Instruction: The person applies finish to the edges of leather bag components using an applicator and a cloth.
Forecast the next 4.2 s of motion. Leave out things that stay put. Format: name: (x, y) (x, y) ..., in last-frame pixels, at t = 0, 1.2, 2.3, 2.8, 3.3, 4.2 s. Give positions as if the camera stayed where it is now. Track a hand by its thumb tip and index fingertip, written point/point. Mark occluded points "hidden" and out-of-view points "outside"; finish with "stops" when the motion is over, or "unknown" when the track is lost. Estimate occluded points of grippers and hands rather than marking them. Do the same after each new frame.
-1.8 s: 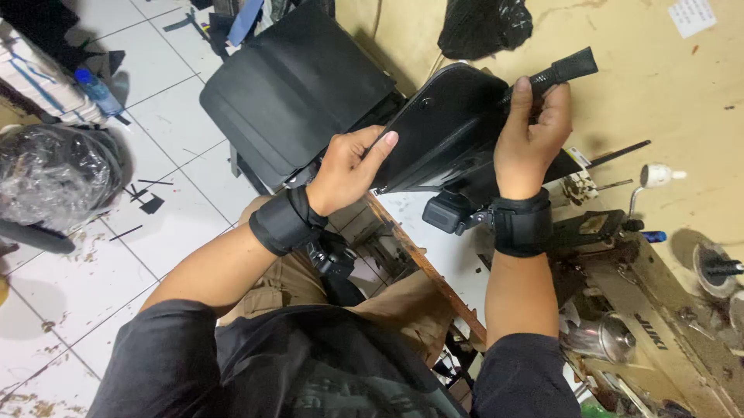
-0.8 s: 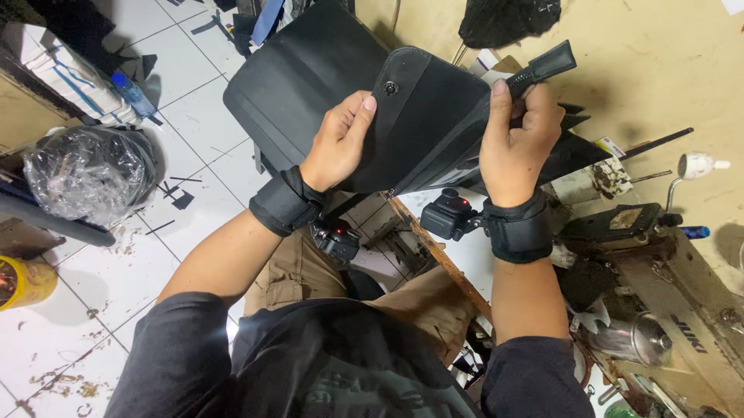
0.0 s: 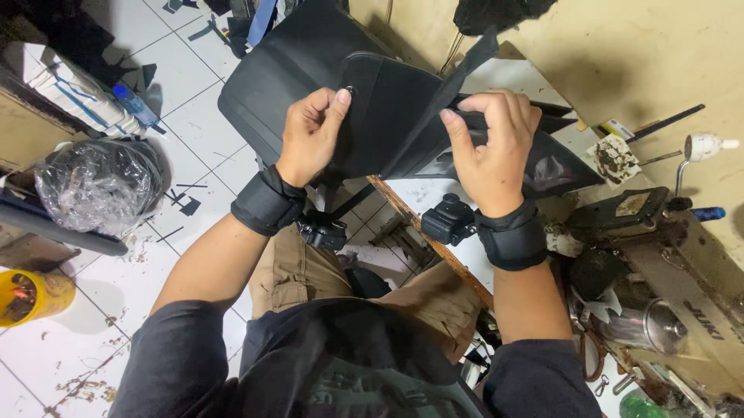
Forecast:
black leather bag panel with strap: (418, 128) (433, 139) (468, 149) (480, 173) (483, 173) (478, 157)
left hand: (346, 95)/(336, 121) (349, 127)/(360, 112) (443, 156)/(448, 145) (436, 177)/(437, 172) (433, 179)/(427, 175) (412, 155)/(429, 149)
right hand: (443, 114)/(466, 111) (446, 112)/(466, 111) (489, 160)/(510, 151) (525, 194)/(557, 190) (532, 189)/(552, 185) (539, 294)/(554, 287)

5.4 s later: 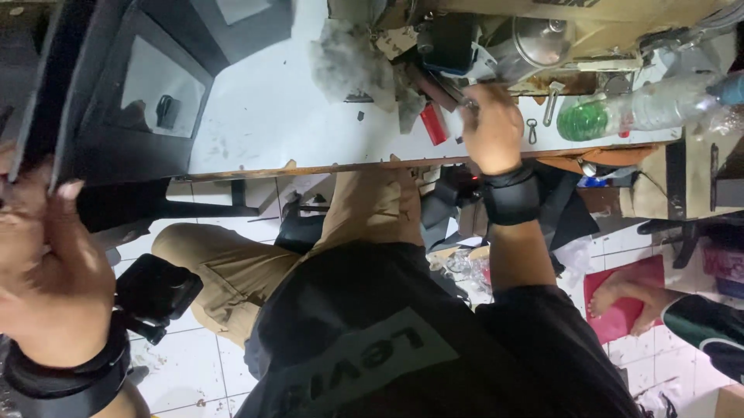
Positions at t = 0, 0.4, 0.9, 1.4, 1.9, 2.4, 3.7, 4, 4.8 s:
black leather bag panel with strap: (122, 93) (150, 101) (131, 112) (132, 114) (113, 87) (101, 80) (100, 89) (88, 76) (94, 65)
small brownish applicator strip: (439, 91) (434, 95) (364, 60) (170, 41) (151, 75) (126, 80) (113, 137) (103, 87) (83, 136)
left hand: (62, 209)/(62, 184) (105, 200)/(94, 193) (116, 195)/(99, 180) (107, 192)/(102, 163) (105, 187)/(94, 154) (102, 175)/(83, 151) (98, 172)/(81, 165) (106, 172)/(78, 154) (91, 160)/(69, 153)
right hand: (467, 108)/(469, 91) (444, 113)/(449, 93) (385, 88)/(363, 61) (217, 71)/(163, 35) (196, 90)/(146, 71) (161, 101)/(103, 83) (169, 128)/(101, 134) (163, 109)/(83, 101) (147, 135)/(67, 139)

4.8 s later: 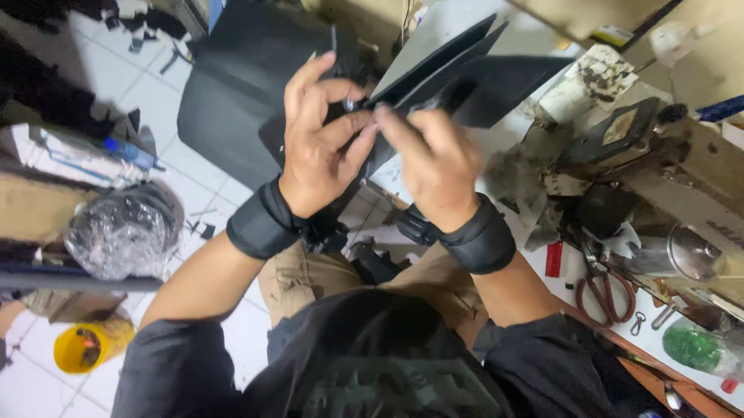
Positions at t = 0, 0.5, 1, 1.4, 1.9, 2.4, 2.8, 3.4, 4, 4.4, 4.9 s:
black leather bag panel with strap: (424, 84) (420, 94) (419, 83) (420, 77) (428, 79) (431, 84) (423, 87) (434, 87) (439, 102) (437, 100) (433, 109)
small brownish applicator strip: (382, 113) (379, 114) (375, 115) (379, 113) (386, 109) (389, 117) (385, 120) (426, 95) (505, 67) (469, 84) (461, 99)
left hand: (370, 127)/(369, 116) (372, 132)/(372, 120) (373, 130)/(371, 115) (374, 130)/(368, 119) (374, 133)/(372, 122) (379, 137)/(382, 123) (379, 134)/(375, 127) (388, 140)/(384, 128) (382, 148)/(397, 133) stops
right hand: (409, 132)/(381, 110) (398, 131)/(376, 112) (391, 135)/(369, 117) (413, 124)/(388, 103) (406, 127)/(384, 108) (412, 140)/(387, 117) (399, 134)/(384, 113) (450, 117)/(428, 92) (511, 92)/(494, 70) (487, 100)/(470, 80) (476, 123)/(457, 97)

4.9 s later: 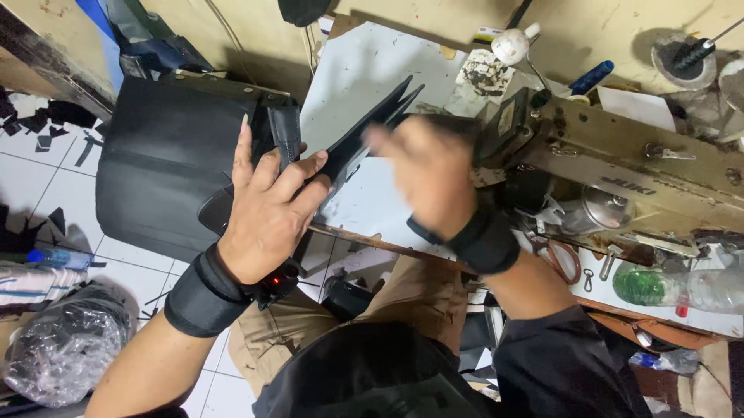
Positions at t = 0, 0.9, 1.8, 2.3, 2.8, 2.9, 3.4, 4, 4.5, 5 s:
small brownish applicator strip: (372, 135) (390, 107) (386, 99) (383, 92) (427, 73) (432, 70) (343, 128) (414, 89) (419, 92) (432, 78)
left hand: (316, 196)/(325, 180) (320, 188)/(317, 180) (316, 183)/(312, 180) (311, 179)/(306, 177) (306, 177)/(301, 179) (306, 178)/(301, 179) (303, 178)/(298, 178) (309, 188)/(307, 184) (310, 192)/(307, 187) (311, 195)/(308, 191)
right hand: (393, 152)/(367, 134) (409, 122)/(391, 105) (408, 115)/(390, 98) (402, 115)/(386, 92) (443, 94)/(431, 70) (447, 96)/(434, 71) (367, 142)/(339, 129) (440, 106)/(419, 87) (442, 108)/(421, 86) (447, 93)/(429, 75)

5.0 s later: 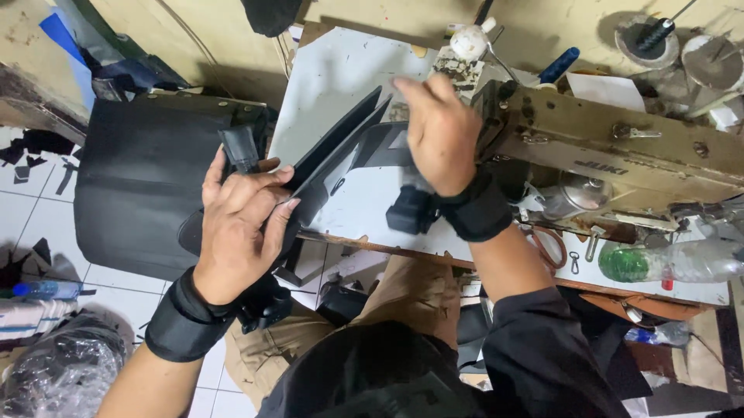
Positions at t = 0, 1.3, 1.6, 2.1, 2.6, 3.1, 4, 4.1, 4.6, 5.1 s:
black leather bag panel with strap: (331, 157) (316, 172) (317, 162) (328, 144) (310, 182) (315, 181) (339, 159) (338, 153) (313, 140) (331, 165)
small brownish applicator strip: (398, 81) (329, 149) (292, 194) (290, 158) (326, 115) (328, 109) (388, 93) (465, 62) (400, 106) (333, 136)
left hand: (290, 207)/(286, 203) (295, 213)/(286, 212) (294, 210)/(287, 208) (274, 216)/(301, 174) (264, 210)/(285, 186) (257, 178)/(270, 137) (305, 135)/(314, 114) (292, 123)/(291, 107) (293, 136)/(280, 133) (313, 198)/(303, 190)
right hand: (415, 94)/(394, 79) (353, 163)/(327, 146) (323, 198)/(292, 190) (316, 173)/(293, 155) (337, 137)/(328, 114) (337, 128)/(327, 107) (394, 116)/(385, 95) (469, 76)/(473, 53) (408, 131)/(402, 105) (347, 157)/(333, 136)

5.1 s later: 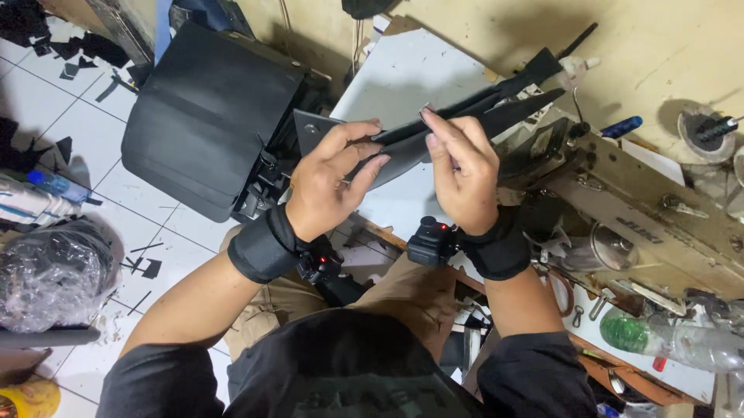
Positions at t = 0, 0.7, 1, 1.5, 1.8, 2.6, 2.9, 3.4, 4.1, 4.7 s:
black leather bag panel with strap: (413, 139) (421, 129) (429, 126) (427, 127) (430, 123) (434, 123) (422, 122) (419, 127) (412, 135) (430, 128)
small brownish applicator strip: (425, 113) (420, 118) (404, 131) (393, 141) (393, 141) (391, 148) (420, 126) (413, 135) (462, 105) (471, 103)
right hand: (431, 136)/(426, 112) (431, 138)/(419, 114) (420, 155)/(400, 128) (417, 162)/(397, 135) (411, 163)/(390, 145) (420, 163)/(397, 142) (439, 151)/(419, 124) (434, 158)/(409, 132) (476, 131)/(458, 100) (487, 133)/(469, 102)

